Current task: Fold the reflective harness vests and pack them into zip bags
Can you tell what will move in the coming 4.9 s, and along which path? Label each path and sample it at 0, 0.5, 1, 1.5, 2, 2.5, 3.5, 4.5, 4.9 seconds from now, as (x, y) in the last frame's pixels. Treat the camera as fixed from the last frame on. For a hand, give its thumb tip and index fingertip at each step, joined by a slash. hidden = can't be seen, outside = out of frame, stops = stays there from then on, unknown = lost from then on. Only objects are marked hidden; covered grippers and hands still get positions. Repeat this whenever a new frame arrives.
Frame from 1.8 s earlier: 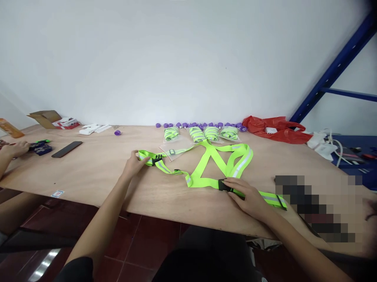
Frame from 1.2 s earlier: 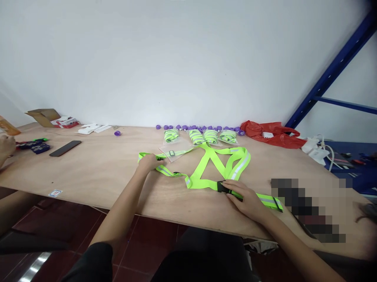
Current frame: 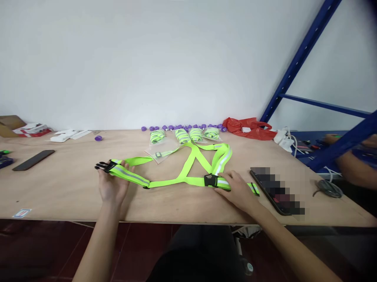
neon green reflective harness vest: (186, 167) (191, 166) (191, 167) (190, 167) (191, 169) (194, 172) (199, 186) (191, 189) (196, 186)
left hand: (100, 164)/(113, 161) (172, 177)/(171, 166) (186, 186)/(184, 173) (187, 187)/(185, 174) (192, 195)/(188, 177) (153, 188)/(158, 179) (216, 242)/(217, 215) (213, 236)/(217, 218) (214, 239)/(218, 218)
right hand: (216, 187)/(216, 175) (213, 185)/(211, 177) (214, 187)/(210, 176) (212, 187)/(209, 176) (207, 192)/(204, 178) (246, 192)/(241, 182) (215, 148)/(211, 141) (169, 169)/(169, 166) (183, 137)/(179, 135)

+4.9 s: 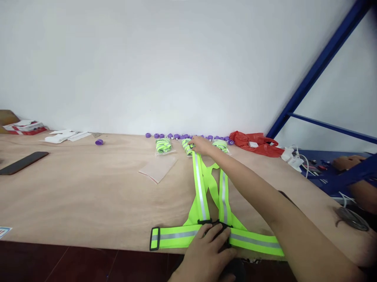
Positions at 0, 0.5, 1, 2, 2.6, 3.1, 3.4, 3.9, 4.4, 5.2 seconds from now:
neon green reflective harness vest: (210, 208) (214, 205) (213, 206) (223, 194) (222, 198) (227, 197) (219, 188) (218, 190) (217, 198) (224, 203)
left hand: (237, 281)/(239, 251) (212, 255)/(219, 228) (158, 229)/(162, 210) (259, 244)/(253, 219) (245, 242)/(245, 230) (237, 254)/(238, 233) (233, 254)/(231, 240) (205, 231)/(207, 229) (211, 240)/(209, 233) (214, 235)/(220, 227)
right hand: (193, 148)/(188, 145) (201, 159)/(199, 150) (277, 246)/(255, 231) (218, 257)/(211, 244) (287, 249)/(275, 228) (273, 230)/(271, 215) (201, 219)/(204, 199) (196, 227)/(189, 207) (212, 250)/(213, 222) (236, 244)/(225, 228)

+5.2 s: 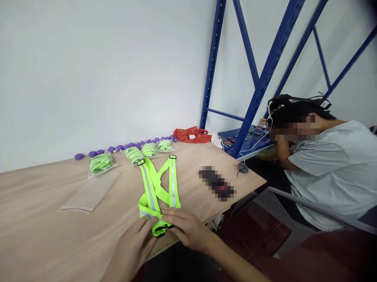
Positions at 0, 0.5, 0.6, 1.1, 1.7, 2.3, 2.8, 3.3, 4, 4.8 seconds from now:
neon green reflective harness vest: (160, 197) (159, 198) (159, 197) (158, 196) (161, 212) (166, 197) (168, 212) (163, 210) (168, 224) (170, 206)
left hand: (153, 233)/(159, 221) (157, 231)/(158, 224) (159, 227)/(157, 220) (158, 212)/(158, 207) (151, 251)/(161, 227) (156, 204)/(157, 199) (158, 247)/(160, 217) (156, 211)/(155, 210) (159, 240)/(160, 225) (161, 203)/(161, 193)
right hand: (169, 229)/(159, 221) (171, 225)/(164, 215) (170, 221)/(164, 211) (167, 214)/(162, 209) (182, 241)/(167, 234) (172, 203)/(170, 196) (179, 239)/(174, 216) (173, 204)/(174, 203) (183, 230)/(175, 219) (174, 202)/(174, 196)

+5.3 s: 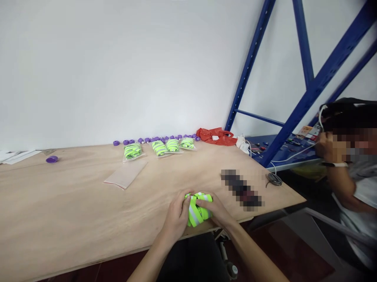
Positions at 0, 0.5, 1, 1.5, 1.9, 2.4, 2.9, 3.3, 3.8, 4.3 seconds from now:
neon green reflective harness vest: (199, 208) (194, 206) (187, 207) (197, 208) (184, 214) (192, 217) (197, 245) (201, 252) (200, 250) (199, 249)
clear zip bag with red seal line: (125, 174) (125, 174) (125, 174) (132, 170) (169, 183) (185, 183) (184, 217) (187, 220) (185, 217) (181, 219)
left hand: (190, 196)/(196, 193) (187, 191)/(189, 178) (167, 187)/(166, 170) (118, 183)/(121, 183) (162, 190)/(161, 193) (180, 190)/(178, 196) (168, 266)/(192, 182) (176, 277)/(202, 187) (183, 260)/(200, 187) (174, 262)/(197, 195)
right hand: (194, 202)/(194, 197) (187, 206)/(188, 186) (187, 202)/(187, 195) (197, 202)/(197, 195) (185, 215)/(180, 205) (188, 217)/(176, 209) (199, 250)/(185, 241) (203, 260)/(188, 250) (204, 257)/(187, 249) (205, 259)/(183, 251)

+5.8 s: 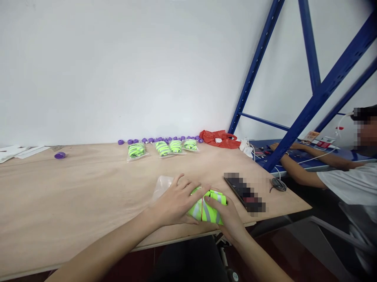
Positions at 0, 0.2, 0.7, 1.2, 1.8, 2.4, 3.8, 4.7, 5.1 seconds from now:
neon green reflective harness vest: (207, 206) (205, 206) (201, 205) (197, 207) (172, 198) (170, 197) (198, 193) (200, 202) (199, 202)
clear zip bag with red seal line: (174, 194) (172, 198) (172, 197) (177, 202) (184, 203) (184, 202) (199, 191) (201, 200) (200, 200)
left hand: (201, 226)/(208, 187) (200, 227)/(208, 187) (201, 227)/(199, 191) (202, 226)/(201, 193) (207, 225)/(205, 191) (210, 224)/(204, 190) (189, 178)/(188, 178) (202, 188)/(200, 188) (198, 186)/(195, 187)
right hand: (205, 195)/(204, 188) (201, 195)/(201, 188) (198, 195)/(199, 193) (200, 200)/(199, 198) (192, 202)/(191, 198) (204, 199)/(202, 203) (219, 182)/(219, 184) (209, 187)/(207, 190) (216, 188)/(214, 194)

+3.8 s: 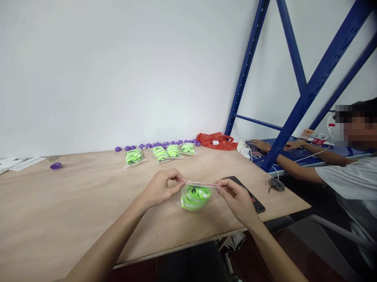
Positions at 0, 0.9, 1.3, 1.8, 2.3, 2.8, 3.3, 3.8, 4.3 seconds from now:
neon green reflective harness vest: (196, 197) (198, 207) (197, 207) (205, 181) (209, 149) stops
clear zip bag with red seal line: (196, 195) (198, 205) (197, 205) (204, 178) (210, 150) stops
left hand: (185, 182)/(184, 183) (198, 192)/(197, 192) (194, 190)/(192, 192) (185, 171)/(184, 161) (180, 180)/(181, 175) (181, 177)/(186, 173) stops
right hand: (216, 186)/(216, 187) (205, 191)/(204, 194) (212, 192)/(211, 198) (208, 160)/(206, 163) (202, 172)/(199, 169) (186, 170)/(183, 170) stops

